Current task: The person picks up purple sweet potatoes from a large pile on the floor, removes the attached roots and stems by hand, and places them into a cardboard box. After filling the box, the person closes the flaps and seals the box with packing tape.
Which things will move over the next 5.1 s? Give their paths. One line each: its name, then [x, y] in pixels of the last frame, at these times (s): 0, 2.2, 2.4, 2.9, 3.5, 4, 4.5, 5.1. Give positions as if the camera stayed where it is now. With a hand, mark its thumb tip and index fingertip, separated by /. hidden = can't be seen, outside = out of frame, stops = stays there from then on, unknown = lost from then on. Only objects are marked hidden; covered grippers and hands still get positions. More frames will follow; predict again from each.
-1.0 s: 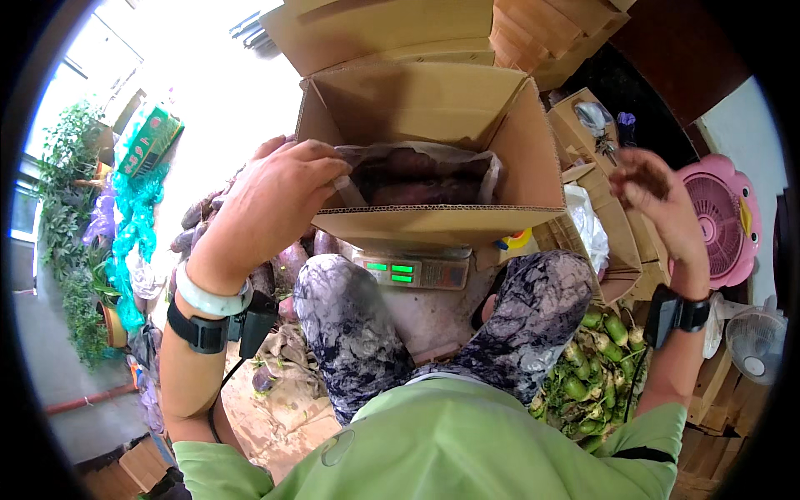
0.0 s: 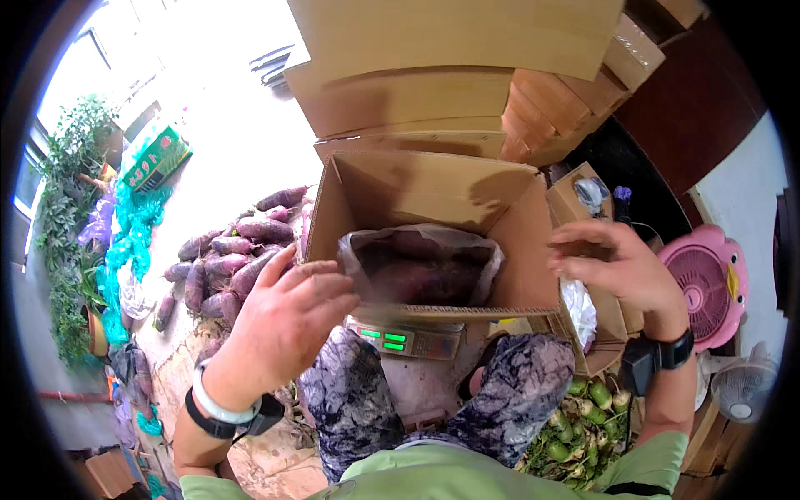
purple sweet potato: [419, 280] [209, 396] [294, 407] [348, 391] stops
left hand: [329, 318]/[352, 300] [301, 443]/[302, 437] [302, 452]/[304, 447] [297, 446]/[298, 442] [281, 416]/[282, 411] [238, 315]/[234, 307] [238, 300]/[238, 297] [214, 319]/[213, 318]
right hand: [568, 266]/[552, 247] [177, 340]/[196, 343] [258, 370]/[265, 382] [317, 336]/[314, 344] [241, 334]/[242, 330] [258, 369]/[257, 369] [249, 376]/[250, 374] [245, 390]/[246, 386]

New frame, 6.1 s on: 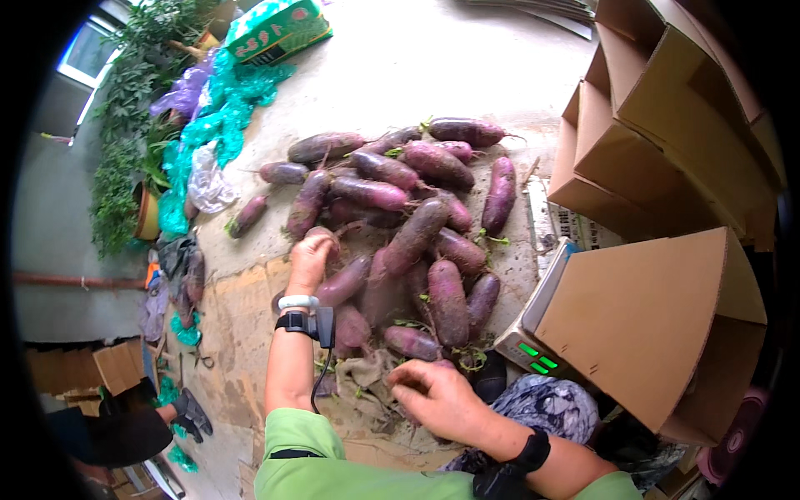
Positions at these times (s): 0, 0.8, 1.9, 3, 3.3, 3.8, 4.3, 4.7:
large purple sweet potato with long root: [320, 245] [317, 412] [249, 384] [358, 397] [357, 379] [353, 393] [351, 381] [366, 395]
dirty beige cloth: [365, 390] [365, 390] [365, 390] [364, 381] [338, 426] [291, 424] [321, 449] [308, 461]
left hand: [330, 242]/[333, 240] [153, 400]/[171, 400] [150, 388]/[162, 384] [361, 383]/[349, 386] [303, 404]/[313, 383] [300, 359]/[315, 336] [323, 386]/[340, 362] [355, 413]/[352, 392]
right hand: [397, 388]/[393, 379] [399, 395]/[378, 398] [438, 313]/[450, 279] [389, 425]/[387, 360] [385, 409]/[396, 344] [378, 431]/[385, 360] [378, 368]/[373, 354] [385, 379]/[369, 363]

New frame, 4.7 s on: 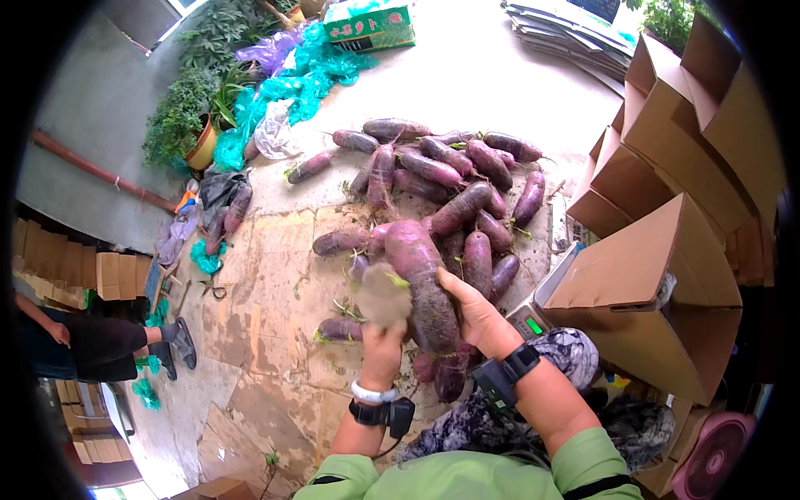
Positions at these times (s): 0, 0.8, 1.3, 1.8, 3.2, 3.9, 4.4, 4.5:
translucent plastic bag: [655, 295] [655, 295] [655, 295] [655, 295] [655, 295] [653, 308] [659, 325] [658, 323]
large purple sweet potato with long root: [421, 285] [411, 275] [424, 275] [432, 272] [597, 272] [749, 288] [657, 286] [638, 301]
dirty beige cloth: [382, 297] [379, 304] [390, 284] [402, 321] [409, 356] stops
left hand: [398, 314]/[399, 294] [383, 304]/[384, 283] [405, 308]/[409, 288] [410, 339]/[415, 322] [405, 316]/[414, 296] [649, 316]/[653, 288] [664, 278]/[660, 266] [663, 275]/[661, 258]
right hand: [441, 274]/[419, 274] [425, 292]/[436, 255] [421, 286]/[428, 257] [433, 273]/[442, 245] [601, 359]/[547, 231] [740, 324]/[743, 263] [654, 327]/[657, 271] [642, 343]/[643, 287]

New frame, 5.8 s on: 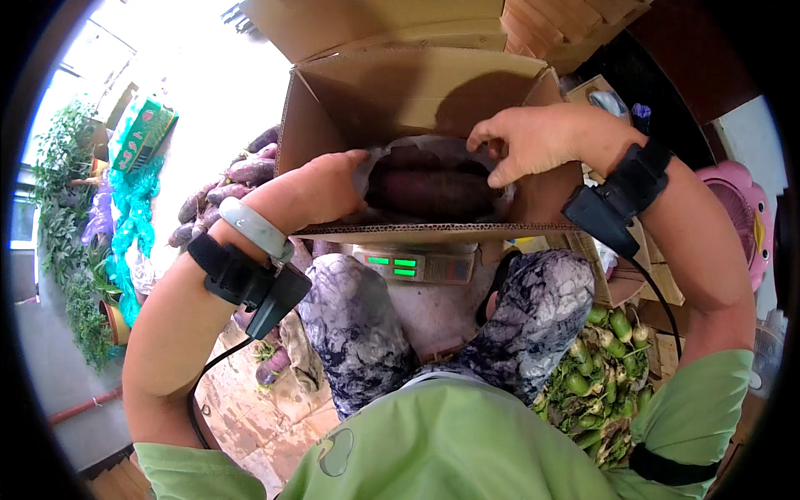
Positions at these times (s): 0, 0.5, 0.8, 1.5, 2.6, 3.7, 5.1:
translucent plastic bag: [431, 179] [431, 179] [415, 170] [429, 179] [453, 198] [432, 195] [426, 165]
left hand: [356, 201]/[367, 157] [368, 179]/[385, 173] [351, 174]/[374, 164] [393, 193]/[383, 202] [452, 179]/[441, 179] [407, 165]/[414, 173] [405, 59]/[432, 91]
right hand: [499, 186]/[479, 149] [532, 211]/[520, 211] [508, 176]/[500, 172] [445, 151]/[475, 142] [453, 177]/[437, 158] [461, 225]/[465, 222] [465, 36]/[438, 89]

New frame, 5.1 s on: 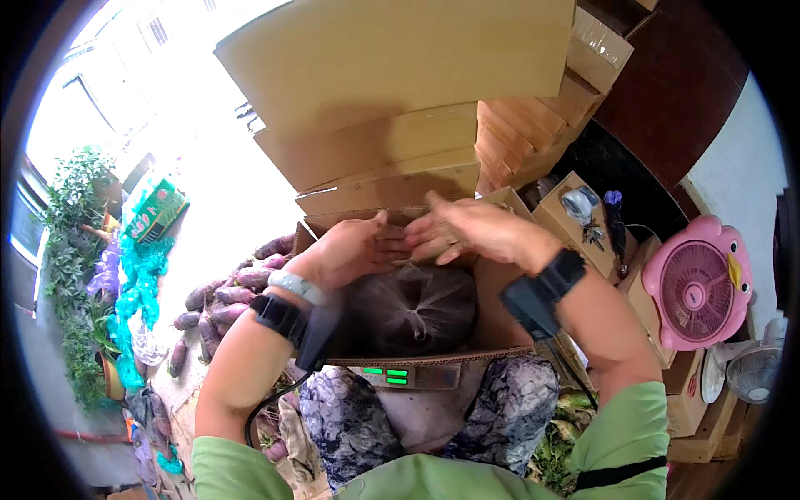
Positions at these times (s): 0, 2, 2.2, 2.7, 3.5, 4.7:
left hand: [385, 210]/[409, 233] [296, 330]/[272, 301] [298, 326]/[278, 301] [290, 332]/[277, 307] [287, 329]/[279, 309] [284, 330]/[281, 318]
right hand: [429, 192]/[412, 233] [508, 256]/[510, 257] [502, 275]/[505, 277] [495, 275]/[494, 274] [501, 257]/[496, 255] [491, 281]/[490, 283]

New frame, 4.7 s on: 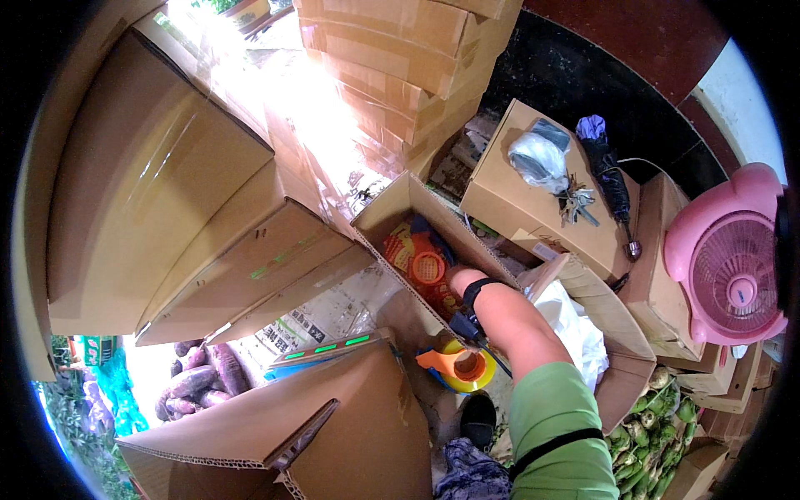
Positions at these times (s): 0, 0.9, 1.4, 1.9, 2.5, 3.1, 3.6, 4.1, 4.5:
open cardboard box: [288, 431] [292, 439] [316, 385] [339, 332] [352, 306] [366, 356] [389, 351] [435, 303] [438, 310]
red and yellow card: hidden [483, 267] outside [258, 490] [258, 490] [248, 486] hidden hidden hidden
left hand: outside outside outside outside [175, 490]/[166, 480] outside outside outside [319, 438]/[318, 420]
right hand: [447, 284]/[448, 284] [505, 259]/[497, 243] [290, 477]/[269, 448] [278, 461]/[252, 418] [410, 474]/[489, 421] [253, 323]/[262, 266] [210, 310]/[208, 263] [228, 208]/[221, 186] [207, 255]/[192, 234]

